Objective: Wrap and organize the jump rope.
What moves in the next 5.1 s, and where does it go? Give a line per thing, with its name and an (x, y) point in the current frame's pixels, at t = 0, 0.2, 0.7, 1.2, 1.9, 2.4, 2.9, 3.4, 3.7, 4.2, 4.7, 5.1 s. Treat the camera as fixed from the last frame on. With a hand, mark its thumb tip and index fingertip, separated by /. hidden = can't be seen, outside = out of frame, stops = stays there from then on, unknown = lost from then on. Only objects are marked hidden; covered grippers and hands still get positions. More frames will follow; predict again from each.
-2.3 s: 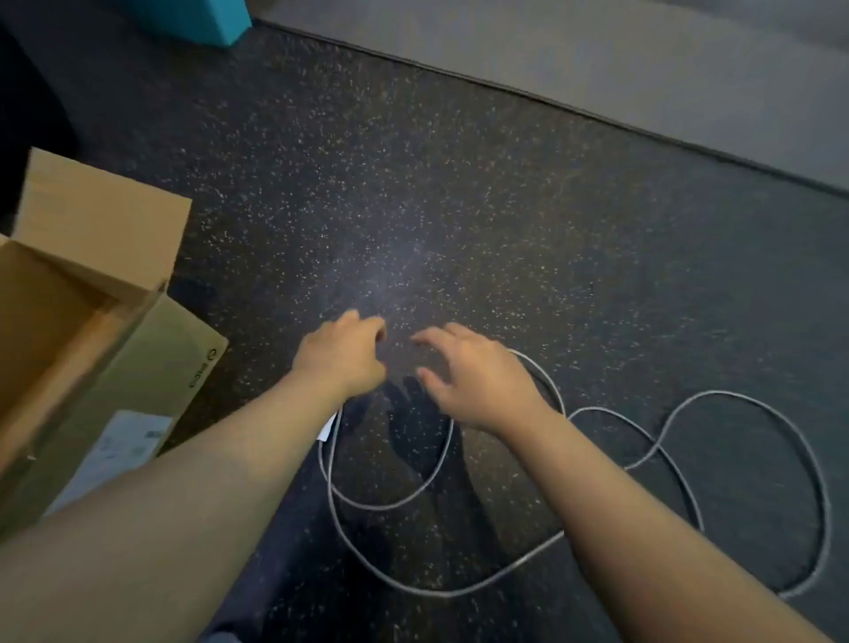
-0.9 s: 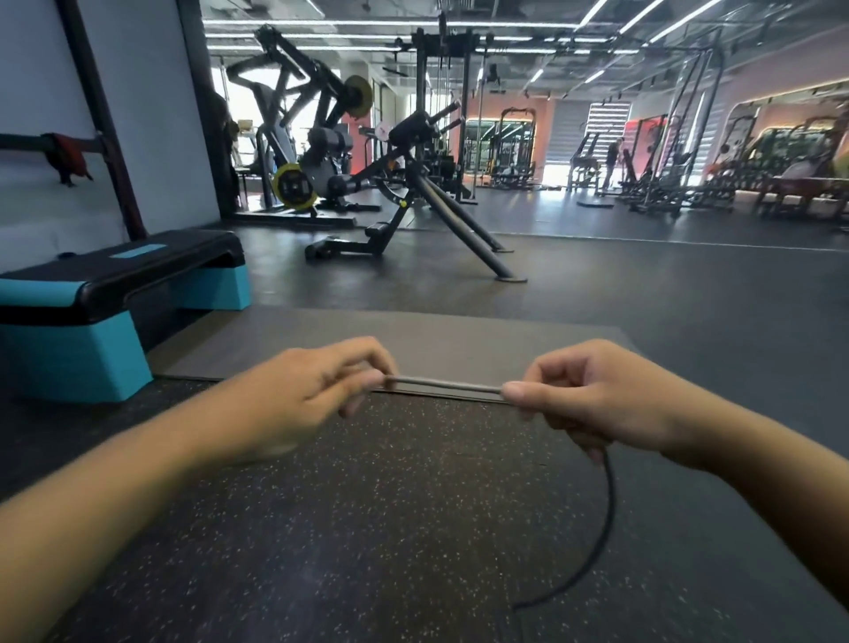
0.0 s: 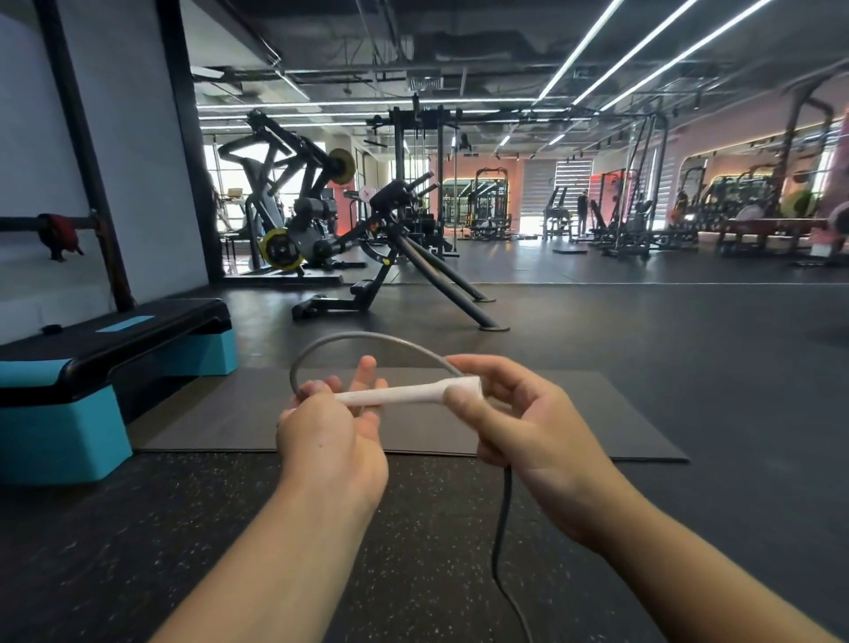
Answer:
grey jump rope with white handle: (405, 378) (418, 390) (434, 408) (408, 335) (453, 371) (439, 424) (449, 303) (464, 315) (502, 388) (498, 412) (504, 456) (400, 432)
left hand: (334, 386)/(335, 374) (362, 388)/(351, 350) (495, 369)/(470, 404) (311, 265)/(359, 287) (424, 345)/(388, 302) (505, 347)/(455, 392) (339, 230)/(373, 272) (401, 344)/(427, 370) (462, 354)/(476, 227) (432, 337)/(437, 345) (528, 413)/(501, 414) (442, 382)/(394, 401)
right hand: (454, 398)/(443, 373) (451, 387)/(445, 377) (482, 399)/(484, 352) (549, 350)/(531, 384) (502, 329)/(515, 375) (505, 392)/(514, 411) (527, 399)/(511, 383) (506, 320)/(498, 354) (476, 348)/(496, 373) (493, 376)/(493, 377) (513, 401)/(531, 418) (569, 378)/(631, 396)

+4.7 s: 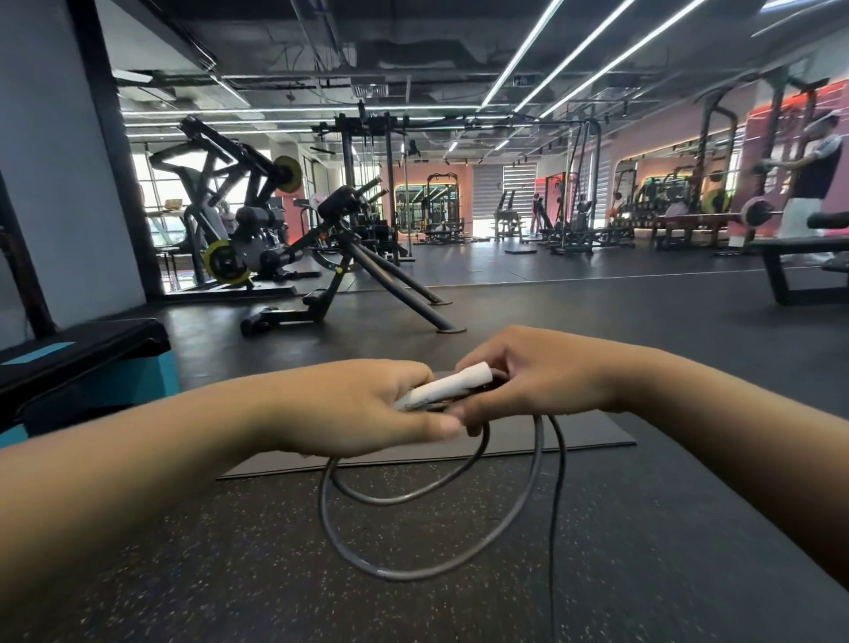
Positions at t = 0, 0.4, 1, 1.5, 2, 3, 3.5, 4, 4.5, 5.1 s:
grey jump rope with white handle: (438, 464) (328, 450) (374, 282) (383, 296) (413, 321) (448, 437) (452, 451) (379, 459) (324, 417) (385, 324)
left hand: (458, 417)/(434, 420) (369, 392)/(322, 417) (332, 280)/(354, 272) (376, 331)/(420, 322) (424, 340)/(267, 300) (435, 358)/(468, 319) (378, 363)/(399, 338) (383, 388)/(375, 391) (291, 342)/(294, 349) (370, 323)/(387, 335)
right hand: (445, 406)/(464, 421) (500, 377)/(562, 390) (470, 331)/(425, 333) (407, 351)/(406, 331) (439, 274)/(457, 303) (448, 392)/(433, 322) (441, 387)/(454, 404) (495, 370)/(536, 390) (547, 368)/(608, 382) (462, 350)/(446, 364)

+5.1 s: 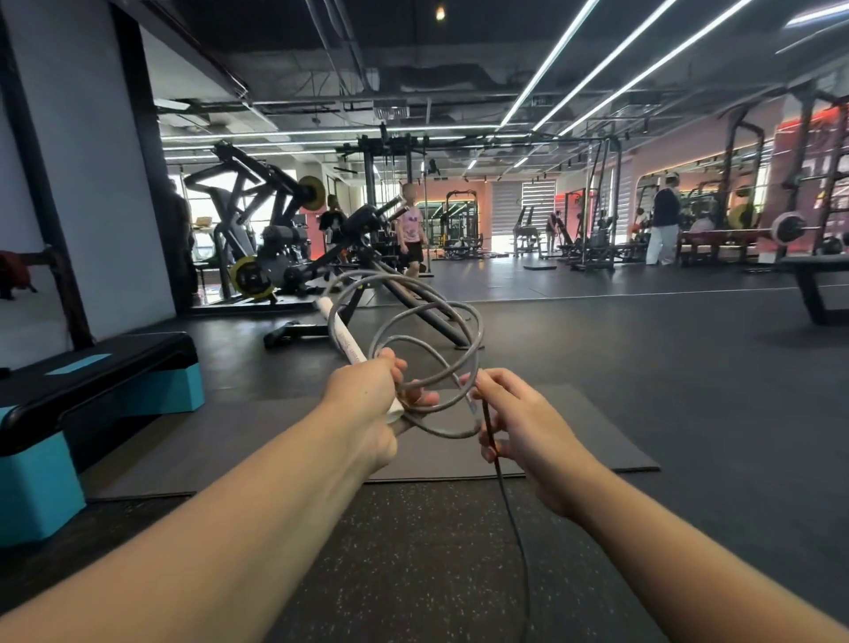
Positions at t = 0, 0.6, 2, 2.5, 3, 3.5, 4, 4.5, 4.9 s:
grey jump rope with white handle: (405, 347) (398, 332) (470, 448) (489, 468) (445, 438) (430, 295) (447, 346) (449, 412) (428, 420)
left hand: (391, 346)/(406, 358) (390, 345)/(410, 353) (480, 391)/(468, 370) (516, 395)/(498, 383) (428, 345)/(436, 351) (337, 283)/(348, 291) (427, 332)/(385, 223) (485, 356)/(467, 371) (473, 304)/(422, 358)
right hand: (479, 374)/(464, 387) (467, 368)/(415, 375) (449, 426)/(447, 303) (466, 416)/(456, 297) (523, 385)/(559, 403) (493, 311)/(463, 333) (443, 311)/(468, 339) (482, 363)/(486, 382) (519, 344)/(566, 359)

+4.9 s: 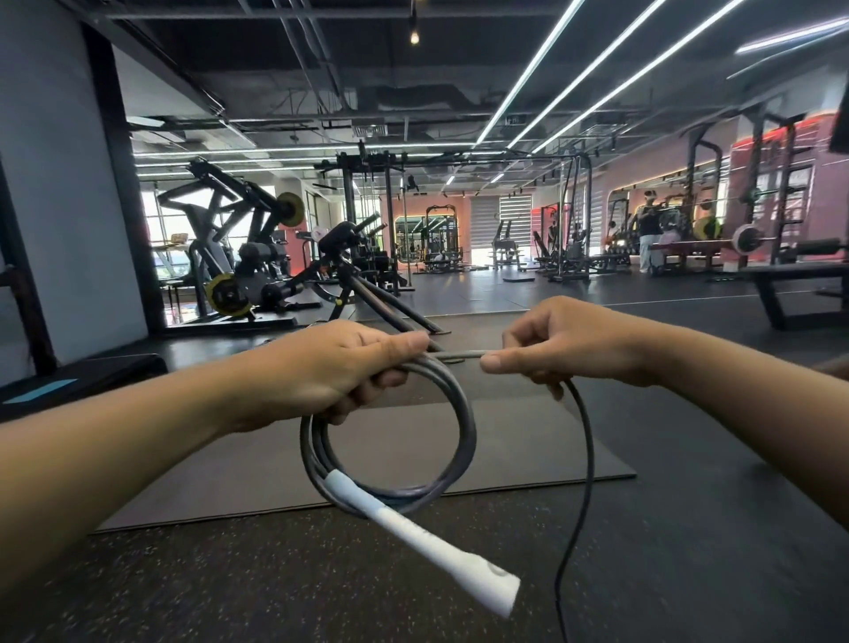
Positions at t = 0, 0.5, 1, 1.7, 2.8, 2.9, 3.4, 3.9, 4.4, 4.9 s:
grey jump rope with white handle: (391, 444) (363, 283) (386, 329) (431, 442) (378, 296) (369, 299) (377, 336) (438, 456) (455, 471) (385, 462)
left hand: (430, 330)/(383, 384) (260, 252)/(304, 288) (357, 347)/(375, 371) (464, 400)/(448, 390) (335, 303)/(366, 313) (330, 315)/(367, 319) (378, 361)/(302, 373) (432, 344)/(469, 293) (412, 365)/(421, 363) (360, 391)/(359, 392)
right hand: (479, 366)/(525, 379) (478, 348)/(478, 359) (406, 303)/(422, 346) (445, 380)/(479, 403) (430, 333)/(415, 354) (430, 327)/(399, 352) (416, 322)/(420, 351) (427, 388)/(427, 365) (423, 393)/(452, 393) (504, 380)/(542, 400)

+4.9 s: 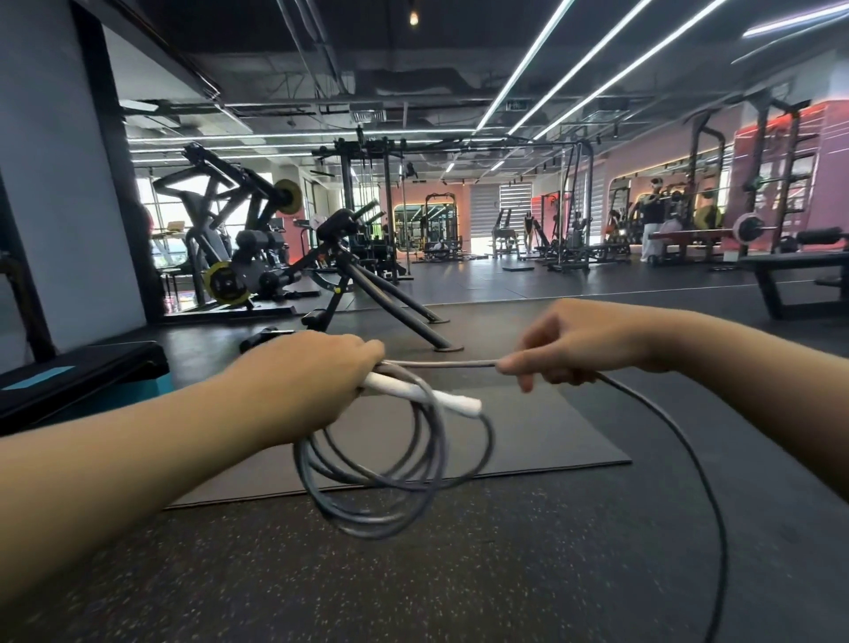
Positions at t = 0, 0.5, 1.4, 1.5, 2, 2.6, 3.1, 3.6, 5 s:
grey jump rope with white handle: (382, 444) (373, 347) (370, 310) (381, 303) (407, 321) (380, 332) (388, 334) (453, 454) (304, 412)
left hand: (357, 374)/(356, 375) (324, 335)/(313, 359) (373, 319)/(414, 351) (386, 321)/(410, 359) (399, 300)/(371, 294) (332, 340)/(337, 346) (355, 352)/(380, 364) (419, 390)/(493, 290) (290, 354)/(292, 353)
right hand: (501, 363)/(539, 383) (499, 311)/(485, 344) (394, 323)/(386, 356) (402, 325)/(396, 361) (426, 341)/(432, 361) (420, 331)/(414, 350) (409, 330)/(393, 371) (427, 389)/(427, 330) (537, 323)/(584, 344)

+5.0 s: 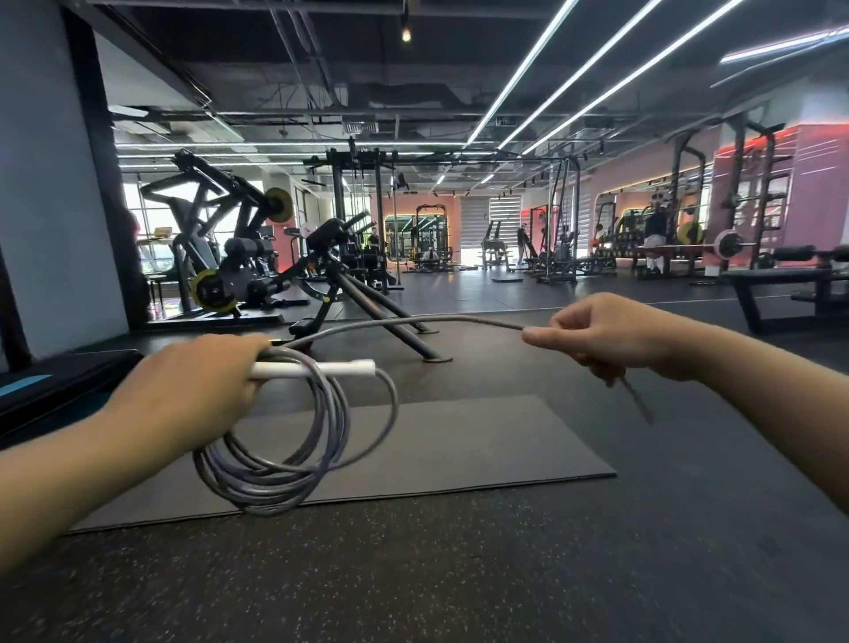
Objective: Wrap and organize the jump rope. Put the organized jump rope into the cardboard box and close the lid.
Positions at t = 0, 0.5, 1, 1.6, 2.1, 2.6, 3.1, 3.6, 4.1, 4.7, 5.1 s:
grey jump rope with white handle: (285, 427) (383, 332) (386, 358) (372, 396) (242, 453) hidden hidden hidden hidden hidden hidden
left hand: (273, 367)/(275, 366) (366, 369)/(371, 383) (377, 343)/(306, 342) (368, 363)/(334, 343) (211, 383)/(215, 393) unknown
right hand: (519, 338)/(566, 360) (372, 362)/(373, 366) (418, 325)/(431, 359) (374, 348)/(408, 368) (259, 404)/(256, 397) outside unknown

